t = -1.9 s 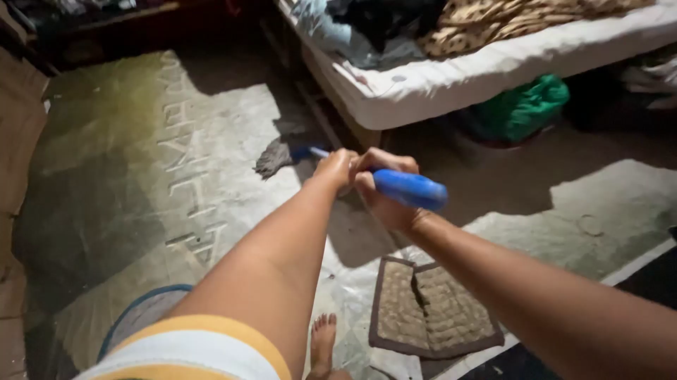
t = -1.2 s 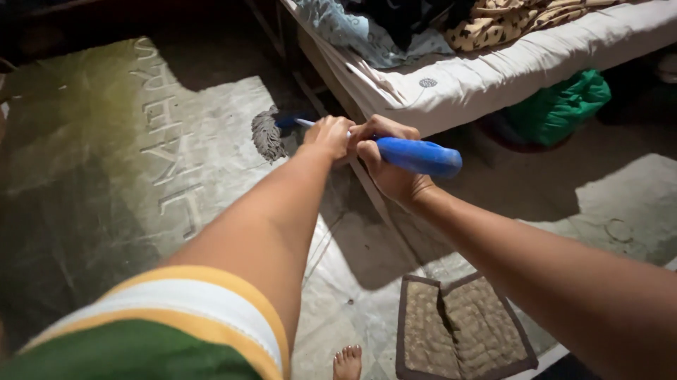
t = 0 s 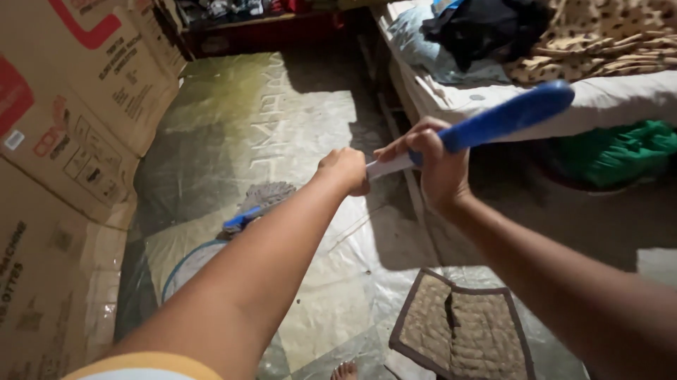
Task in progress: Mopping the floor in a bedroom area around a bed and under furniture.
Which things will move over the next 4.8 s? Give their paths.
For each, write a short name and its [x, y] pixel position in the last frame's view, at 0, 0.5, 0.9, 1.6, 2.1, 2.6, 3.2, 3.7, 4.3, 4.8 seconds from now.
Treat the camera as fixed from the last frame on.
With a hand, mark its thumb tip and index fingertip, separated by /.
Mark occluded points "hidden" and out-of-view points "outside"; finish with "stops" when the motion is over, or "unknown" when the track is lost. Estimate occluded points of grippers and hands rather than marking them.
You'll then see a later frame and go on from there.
string mop with blue and white handle: [368, 172] [279, 156] [273, 146] [355, 172] [466, 240] [646, 316] [644, 298] [639, 281] outside outside
left hand: [359, 187]/[355, 173] [277, 170]/[284, 164] [278, 161]/[272, 157] [360, 171]/[359, 171] [468, 233]/[476, 223] [631, 311]/[649, 311] [655, 345]/[658, 327] [651, 333]/[671, 329] outside outside
right hand: [416, 134]/[407, 146] [293, 145]/[287, 144] [286, 121]/[279, 124] [382, 154]/[371, 161] [556, 265]/[531, 275] outside outside/[671, 295] [659, 291]/[651, 288] outside outside

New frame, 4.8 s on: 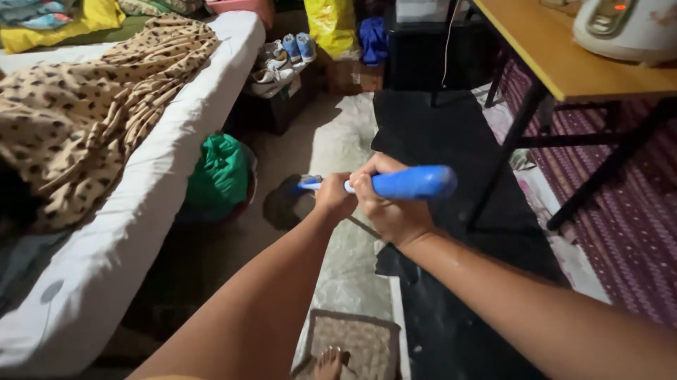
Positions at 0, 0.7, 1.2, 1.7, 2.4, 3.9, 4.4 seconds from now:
string mop with blue and white handle: [346, 186] [297, 118] [301, 135] [320, 138] [329, 89] [324, 74] [335, 51]
left hand: [364, 188]/[360, 183] [321, 135]/[317, 123] [327, 143]/[330, 139] [347, 147]/[352, 144] [350, 108]/[352, 98] [345, 91]/[346, 91] [349, 73]/[352, 73]
right hand: [355, 177]/[356, 184] [296, 105]/[294, 107] [289, 110]/[288, 117] [304, 117]/[305, 125] [322, 69]/[321, 72] [314, 40]/[313, 47] [330, 21]/[328, 23]

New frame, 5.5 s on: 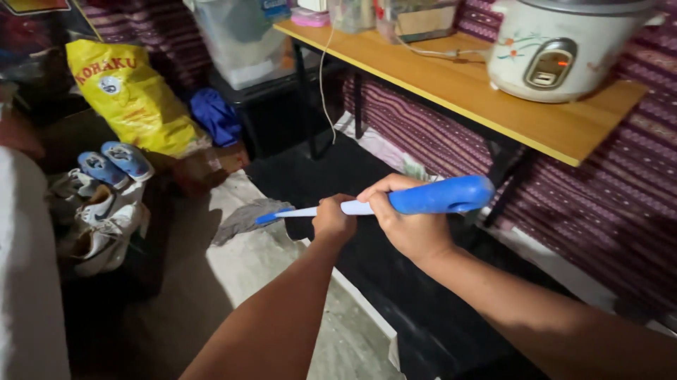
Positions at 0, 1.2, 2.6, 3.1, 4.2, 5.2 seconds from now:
string mop with blue and white handle: [344, 208] [291, 136] [345, 183] [307, 130] [372, 174] [367, 127]
left hand: [354, 207]/[354, 201] [317, 152]/[315, 143] [366, 190]/[362, 190] [325, 138]/[323, 137] [384, 177]/[378, 171] [386, 139]/[384, 139]
right hand: [373, 193]/[365, 198] [296, 126]/[294, 125] [357, 180]/[354, 183] [311, 113]/[308, 116] [393, 152]/[386, 160] [375, 108]/[373, 111]

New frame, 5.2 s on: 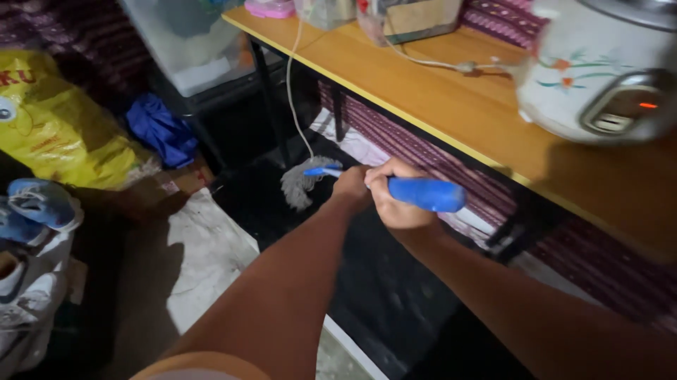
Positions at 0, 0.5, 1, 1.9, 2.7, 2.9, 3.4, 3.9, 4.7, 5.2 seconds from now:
string mop with blue and white handle: [360, 178] [361, 166] [460, 243] [369, 169] [407, 190] [452, 232] [402, 263] [364, 171] [390, 168] [405, 197]
left hand: [385, 182]/[380, 178] [388, 169]/[380, 161] [475, 238]/[469, 219] [391, 173]/[385, 168] [420, 199]/[416, 189] [451, 236]/[445, 219] [421, 256]/[412, 250] [383, 180]/[381, 169] [410, 169]/[406, 166] [424, 199]/[411, 193]
right hand: [375, 171]/[372, 176] [373, 154]/[371, 159] [510, 237]/[500, 247] [383, 159]/[378, 168] [435, 181]/[427, 191] [503, 220]/[488, 238] [444, 280]/[435, 285] [381, 164]/[382, 173] [417, 153]/[412, 158] [438, 198]/[431, 209]

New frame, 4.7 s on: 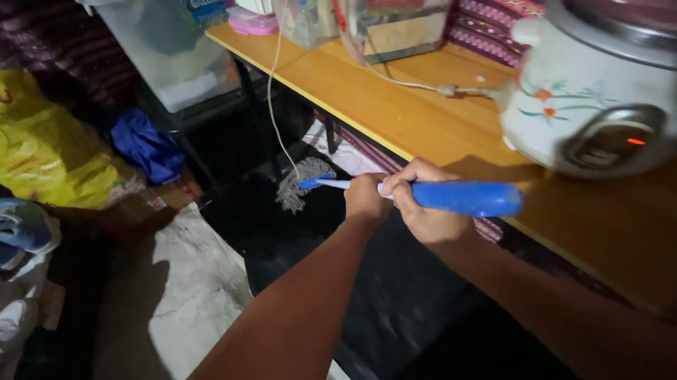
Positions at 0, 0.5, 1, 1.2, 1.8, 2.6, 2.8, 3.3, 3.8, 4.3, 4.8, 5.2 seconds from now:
string mop with blue and white handle: [374, 188] [388, 219] [330, 167] [331, 155] [353, 185] [360, 344] [306, 307] [203, 228] [131, 263] [100, 266] [45, 204] [46, 194]
left hand: [397, 186]/[394, 183] [410, 218]/[397, 211] [351, 177]/[349, 177] [342, 171]/[343, 158] [372, 192]/[366, 179] [374, 324]/[363, 306] [324, 300]/[320, 283] [244, 230]/[243, 221] [191, 253]/[197, 245] [174, 257]/[177, 246] [137, 197]/[143, 189] [122, 203]/[130, 199]
right hand: [397, 179]/[392, 184] [415, 229]/[408, 239] [338, 167]/[340, 173] [351, 157]/[354, 162] [365, 187]/[365, 194] outside [335, 336]/[325, 350] [189, 240]/[186, 242] [71, 292]/[69, 297] outside outside outside

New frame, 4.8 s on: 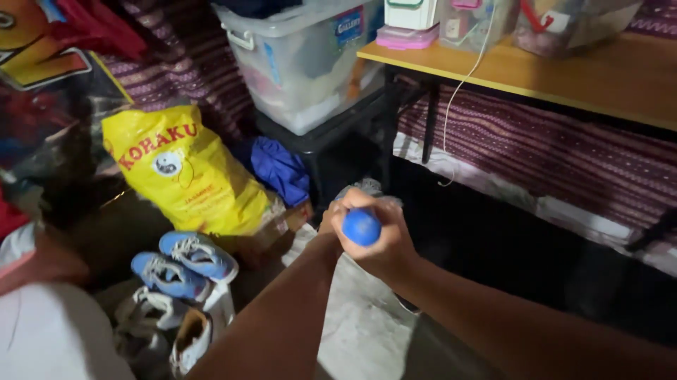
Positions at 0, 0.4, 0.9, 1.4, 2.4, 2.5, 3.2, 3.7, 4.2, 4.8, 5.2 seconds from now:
string mop with blue and white handle: [349, 218] [325, 213] [310, 228] [298, 216] [347, 200] [355, 194] [331, 162] [333, 166] [353, 212] [352, 213] [393, 233]
left hand: [373, 209]/[364, 204] [355, 218]/[350, 216] [338, 223]/[344, 222] [329, 210]/[319, 198] [380, 205]/[377, 195] [375, 187]/[379, 188] [338, 138]/[353, 155] [343, 137]/[359, 147] [374, 207]/[378, 204] [374, 219]/[377, 211] [422, 238]/[413, 233]
right hand: [336, 210]/[346, 216] [318, 213]/[326, 217] [271, 236]/[274, 235] [249, 217]/[263, 231] [330, 207]/[334, 206] [345, 184]/[355, 195] [285, 131]/[307, 142] [286, 157]/[303, 162] [336, 216]/[343, 225] [332, 228]/[333, 228] [404, 246]/[407, 250]

